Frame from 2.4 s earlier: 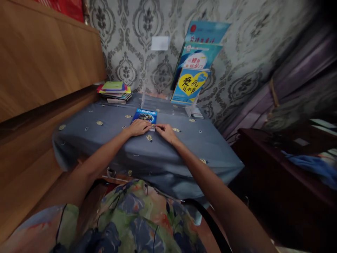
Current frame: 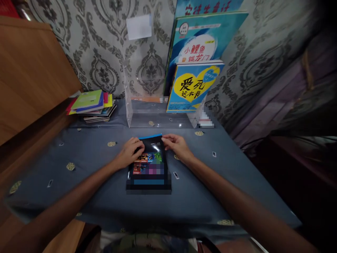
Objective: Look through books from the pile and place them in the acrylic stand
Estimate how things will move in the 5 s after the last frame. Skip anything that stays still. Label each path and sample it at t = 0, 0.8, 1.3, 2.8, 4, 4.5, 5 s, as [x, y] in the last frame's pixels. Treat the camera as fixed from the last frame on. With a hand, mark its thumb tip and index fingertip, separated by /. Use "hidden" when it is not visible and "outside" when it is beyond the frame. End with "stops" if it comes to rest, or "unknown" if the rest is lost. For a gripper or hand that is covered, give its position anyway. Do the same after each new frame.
left hand: [144, 148]/[144, 151] [137, 144]/[139, 146] [137, 148]/[141, 145] [154, 145]/[165, 142] [157, 147]/[164, 147] [156, 147]/[161, 147] [154, 148]/[163, 147]
right hand: [160, 139]/[162, 139] [164, 141]/[161, 138] [165, 140]/[160, 138] [166, 142]/[159, 139] [168, 147]/[159, 139] [171, 157]/[160, 149] [175, 172]/[160, 164]

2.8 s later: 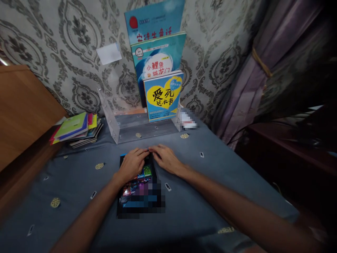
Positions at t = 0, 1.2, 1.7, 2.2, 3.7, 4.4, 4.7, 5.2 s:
left hand: [142, 158]/[152, 153] [145, 159]/[152, 158] [143, 160]/[150, 159] [142, 161]/[151, 158] [139, 152]/[142, 149] [139, 153]/[143, 150] [140, 153]/[143, 149] [147, 148]/[146, 149]
right hand: [153, 153]/[146, 151] [156, 158]/[146, 151] [160, 167]/[148, 161] [165, 184]/[149, 179] [156, 156]/[149, 148] [150, 155]/[148, 154] [151, 155]/[150, 153] [149, 163]/[147, 154]

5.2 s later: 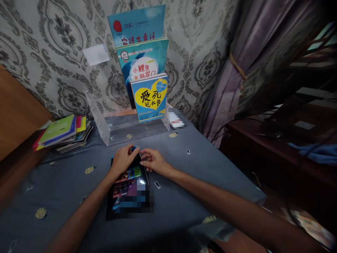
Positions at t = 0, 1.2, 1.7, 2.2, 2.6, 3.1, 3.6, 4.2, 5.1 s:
blue book with Earth cover: [129, 180] [129, 180] [132, 174] [134, 175] [133, 176] [127, 179] [128, 182] [128, 180] [133, 174]
left hand: [137, 149]/[137, 150] [132, 152]/[139, 152] [135, 157]/[141, 154] [150, 180]/[146, 168] [155, 203]/[151, 185] [151, 197]/[149, 190] [147, 195]/[148, 193] [143, 203]/[148, 192] [128, 200]/[127, 180]
right hand: [140, 164]/[138, 154] [141, 163]/[137, 153] [143, 157]/[142, 145] [145, 158]/[141, 153] [145, 158]/[139, 153] [151, 180]/[143, 175] [153, 190]/[143, 182] [154, 200]/[146, 198] [138, 162]/[136, 152]

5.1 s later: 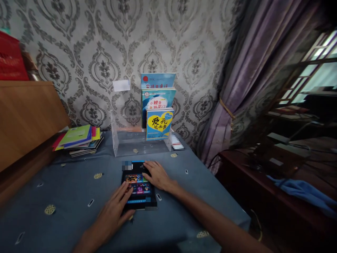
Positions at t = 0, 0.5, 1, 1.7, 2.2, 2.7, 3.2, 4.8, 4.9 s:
blue book with Earth cover: [137, 183] [137, 185] [144, 213] [144, 220] [141, 193] [144, 156] [143, 157] [143, 152] [145, 151]
left hand: [131, 208]/[133, 188] [131, 212]/[133, 190] [128, 245]/[135, 220] [120, 245]/[137, 225] [131, 208]/[136, 190] [133, 148]/[133, 149] [135, 152]/[135, 150] [137, 152]/[134, 152] [138, 151]/[135, 152]
right hand: [143, 174]/[141, 165] [146, 184]/[142, 173] [156, 232]/[147, 204] [163, 248]/[149, 219] [159, 198]/[150, 193] [157, 149]/[155, 155] [154, 156]/[153, 160] [157, 153]/[154, 150] [158, 152]/[155, 150]

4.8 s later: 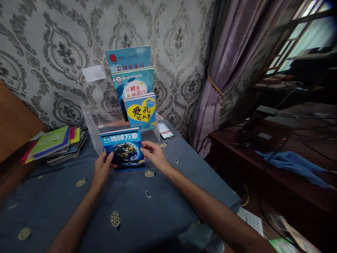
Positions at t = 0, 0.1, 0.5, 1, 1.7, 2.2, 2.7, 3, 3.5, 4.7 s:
blue book with Earth cover: [124, 150] [126, 149] [137, 118] [143, 121] [144, 127] stops
left hand: [115, 152]/[116, 151] [117, 151]/[117, 150] [126, 122]/[127, 121] [134, 123]/[134, 123] [133, 131]/[132, 134] [133, 132]/[131, 133] [133, 132]/[130, 133] [132, 132]/[130, 133] [132, 131]/[131, 132] [130, 128]/[132, 132]
right hand: [140, 148]/[137, 145] [140, 148]/[138, 145] [151, 116]/[147, 111] [154, 118]/[149, 114] [158, 122]/[154, 117] [158, 122]/[155, 115] unknown

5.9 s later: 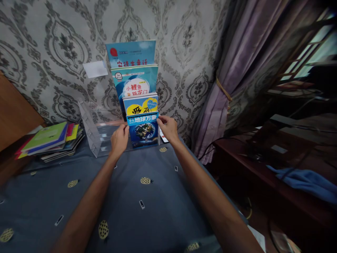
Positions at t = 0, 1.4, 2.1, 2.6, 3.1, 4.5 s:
thin lime green book: [46, 135] [46, 135] [46, 135] [45, 136] [43, 141] [114, 196]
left hand: [127, 127]/[128, 129] [134, 126]/[129, 127] [79, 142]/[75, 139] [58, 147]/[50, 139] [40, 153]/[50, 147] [111, 179]/[112, 169]
right hand: [158, 120]/[155, 117] [165, 110]/[160, 111] [146, 117]/[141, 114] [124, 183]/[120, 186] [124, 183]/[120, 186] [133, 172]/[128, 168]

